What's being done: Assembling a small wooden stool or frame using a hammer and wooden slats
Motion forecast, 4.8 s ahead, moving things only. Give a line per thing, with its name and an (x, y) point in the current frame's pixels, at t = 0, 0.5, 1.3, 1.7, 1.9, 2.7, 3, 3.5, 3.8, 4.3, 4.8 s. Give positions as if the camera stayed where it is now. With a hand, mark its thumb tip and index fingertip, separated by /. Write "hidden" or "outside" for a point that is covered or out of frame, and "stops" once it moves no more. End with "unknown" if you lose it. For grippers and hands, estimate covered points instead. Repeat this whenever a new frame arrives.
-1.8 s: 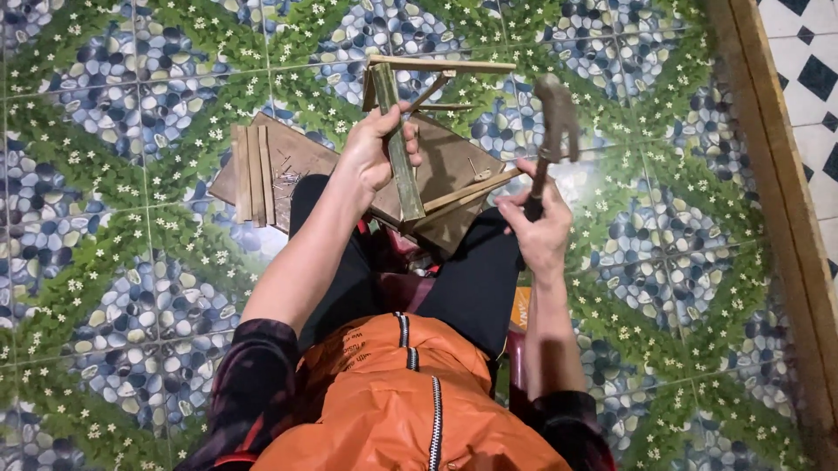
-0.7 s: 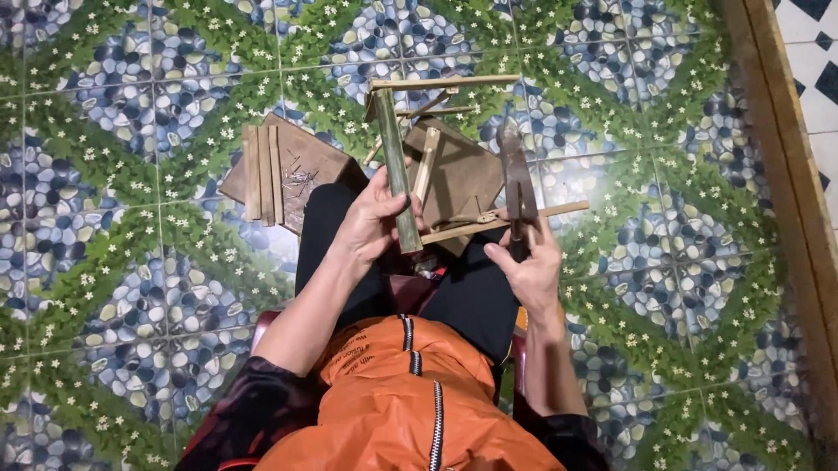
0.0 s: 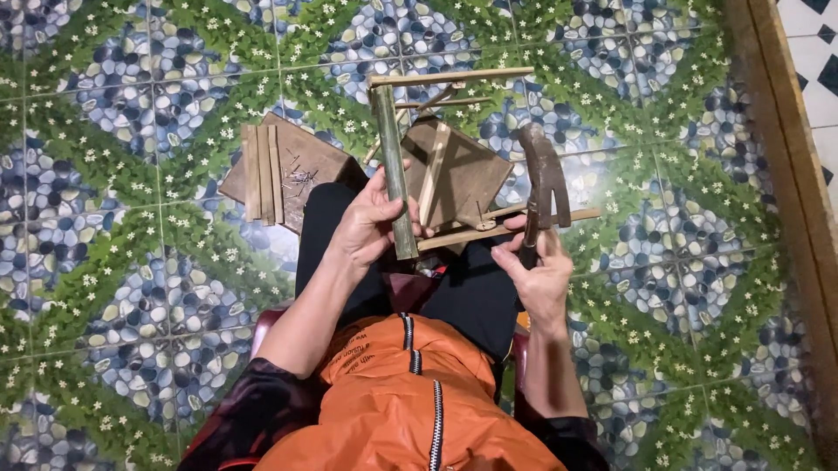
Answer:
claw hammer with black grip: (537, 207) (545, 203) (519, 185) (464, 158) (458, 149) (575, 191) (565, 204) (589, 202) (595, 189) (561, 178) (536, 174)
small wooden slat stool frame: (449, 161) (453, 161) (450, 165) (444, 170) (439, 165) (436, 144) (436, 142) (449, 145) (445, 143) (425, 143) (416, 149)
left hand: (404, 202)/(405, 160) (404, 207)/(407, 167) (394, 207)/(400, 174) (382, 200)/(392, 170) (371, 192)/(383, 166) (347, 148)/(359, 137) (346, 142)/(359, 133) (344, 137)/(354, 127) (341, 144)/(346, 143) (332, 143)/(336, 142) (316, 163)/(351, 161)
right hand: (496, 246)/(510, 249) (499, 245)/(514, 247) (497, 231)/(508, 222) (479, 208)/(492, 206) (470, 203)/(481, 190) (524, 234)/(542, 234) (509, 253)/(528, 250) (522, 236)/(545, 232) (536, 232)/(556, 228) (510, 226)/(525, 223) (492, 226)/(507, 218)

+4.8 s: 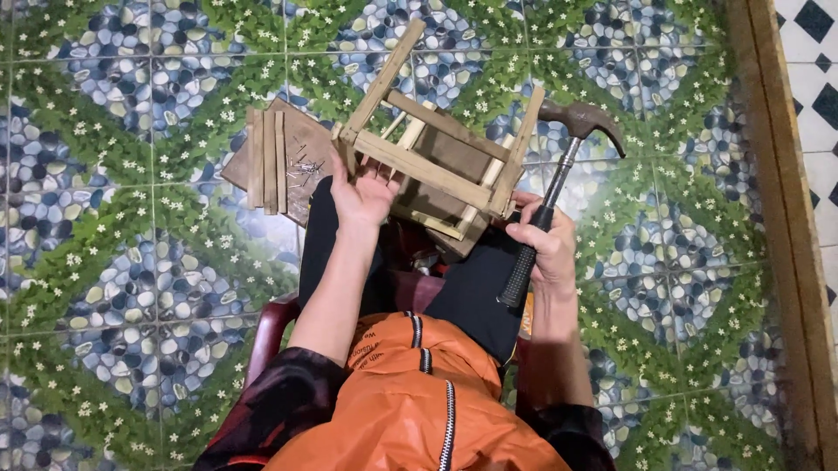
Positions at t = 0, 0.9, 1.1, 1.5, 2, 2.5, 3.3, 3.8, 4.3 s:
claw hammer with black grip: (558, 181) (564, 177) (565, 171) (566, 169) (574, 153) (525, 163) (550, 110) (519, 117) (557, 161)
small wooden slat stool frame: (436, 147) (436, 153) (436, 152) (438, 154) (429, 162) (427, 161) (465, 158) (451, 160) (442, 166)
left hand: (331, 152)/(365, 153) (496, 219)/(503, 200) (462, 222)/(458, 215) (454, 232)/(463, 213) (484, 245)/(472, 250) (465, 247)/(478, 235) (472, 261)/(490, 248) (470, 243)/(469, 226) (448, 261)/(442, 243)
right hand: (509, 230)/(524, 222) (513, 229)/(529, 221) (514, 225)/(530, 217) (517, 222)/(533, 213) (536, 215)/(549, 205) (509, 234)/(516, 221) (525, 162)/(532, 157) (495, 149)/(502, 153) (538, 210)/(545, 210)

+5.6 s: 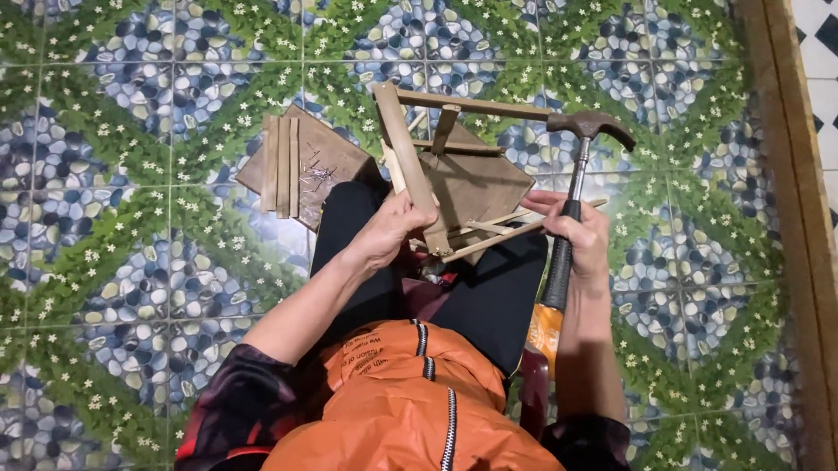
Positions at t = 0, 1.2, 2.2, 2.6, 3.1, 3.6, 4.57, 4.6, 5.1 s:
claw hammer with black grip: (576, 186) (603, 156) (588, 167) (588, 165) (593, 178) (526, 302) (539, 314) (540, 317) (524, 299)
small wooden slat stool frame: (452, 177) (462, 159) (472, 170) (468, 171) (466, 169) stops
left hand: (434, 215)/(433, 201) (470, 200)/(469, 187) (470, 217)/(465, 203) (470, 215)/(469, 207) (472, 215)/(473, 209) (472, 212)/(474, 207) (472, 211)/(474, 205) (472, 211)/(474, 205) (466, 244)/(475, 224)
right hand: (545, 222)/(548, 221) (571, 175)/(572, 175) (556, 186)/(556, 185) (557, 185)/(557, 185) (548, 218)/(551, 202) (503, 336)/(510, 328) (515, 347)/(521, 340) (516, 348)/(524, 341) (505, 337)/(508, 329)

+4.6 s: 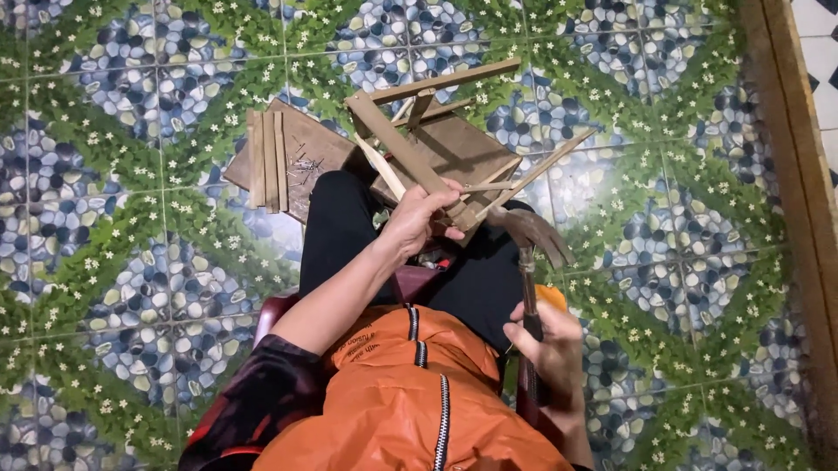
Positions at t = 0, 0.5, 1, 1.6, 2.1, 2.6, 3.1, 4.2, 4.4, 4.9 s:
claw hammer with black grip: (529, 293) (513, 277) (550, 225) (556, 173) (586, 156) (604, 161) (546, 245) (501, 270) (520, 274) (521, 273)
small wooden slat stool frame: (445, 149) (444, 151) (444, 152) (449, 155) (454, 145) (460, 137) (453, 140) stops
left hand: (456, 192)/(458, 187) (454, 226)/(462, 206) (473, 237)/(469, 232) (516, 227)/(516, 220) (529, 204)/(533, 201) (533, 212)/(538, 189) (506, 208)/(501, 203) (479, 211)/(471, 216) (475, 208)/(466, 218) (477, 214)/(478, 213)
right hand: (507, 325)/(514, 318) (495, 316)/(498, 307) (505, 258)/(523, 256) (524, 212)/(542, 206) (544, 191)/(560, 187) (563, 200)/(577, 200) (521, 279)/(528, 274) (483, 300)/(492, 308) (502, 307)/(506, 307) (500, 305)/(506, 299)

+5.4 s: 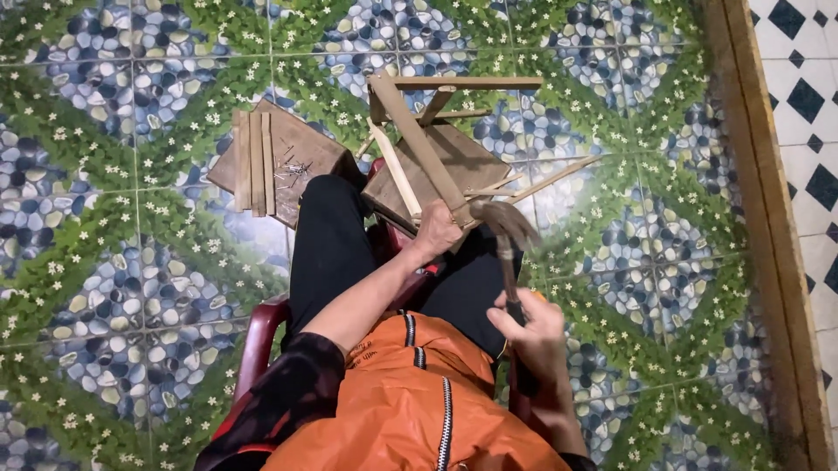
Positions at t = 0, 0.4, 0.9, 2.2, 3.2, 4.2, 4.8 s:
claw hammer with black grip: (509, 279) (500, 274) (500, 275) (539, 265) (492, 266) (472, 257) (470, 254)
small wooden slat stool frame: (445, 149) (447, 149) (447, 149) (401, 125) (394, 151) (400, 156) (403, 156)
left hand: (470, 221)/(468, 221) (471, 220)/(470, 220) (471, 220)/(470, 220) (456, 193)/(451, 199) (450, 200)/(447, 194) (439, 209)/(440, 210) (437, 210)/(439, 212)
right hand: (490, 316)/(496, 307) (485, 308)/(492, 305) (486, 313)/(492, 307) (513, 294)/(519, 290) (481, 291)/(483, 288) (464, 268)/(470, 267) (462, 268)/(468, 268)

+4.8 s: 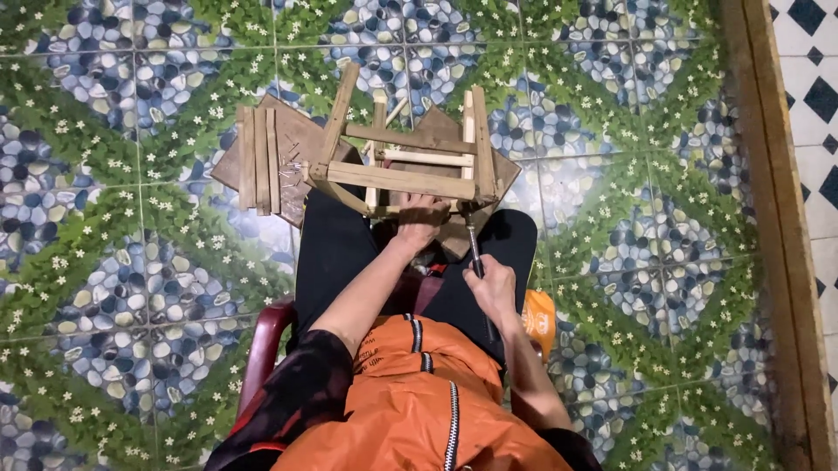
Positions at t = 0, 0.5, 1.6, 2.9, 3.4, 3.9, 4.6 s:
claw hammer with black grip: (475, 255) (474, 265) (508, 173) (541, 244) (539, 292) (523, 288) (546, 301)
small wooden slat stool frame: (406, 154) (407, 155) (417, 143) (436, 141) stops
left hand: (441, 210)/(443, 212) (442, 212)/(443, 209) (361, 135)/(330, 103) (442, 198)/(471, 170) (444, 175)/(456, 192) (446, 173)/(454, 191) (435, 178)/(451, 196)
right hand: (467, 270)/(473, 270) (469, 290)/(474, 285) (487, 198)/(497, 195) (518, 269)/(520, 264) (519, 323)/(523, 316) (508, 325)/(515, 312) (527, 337)/(530, 319)

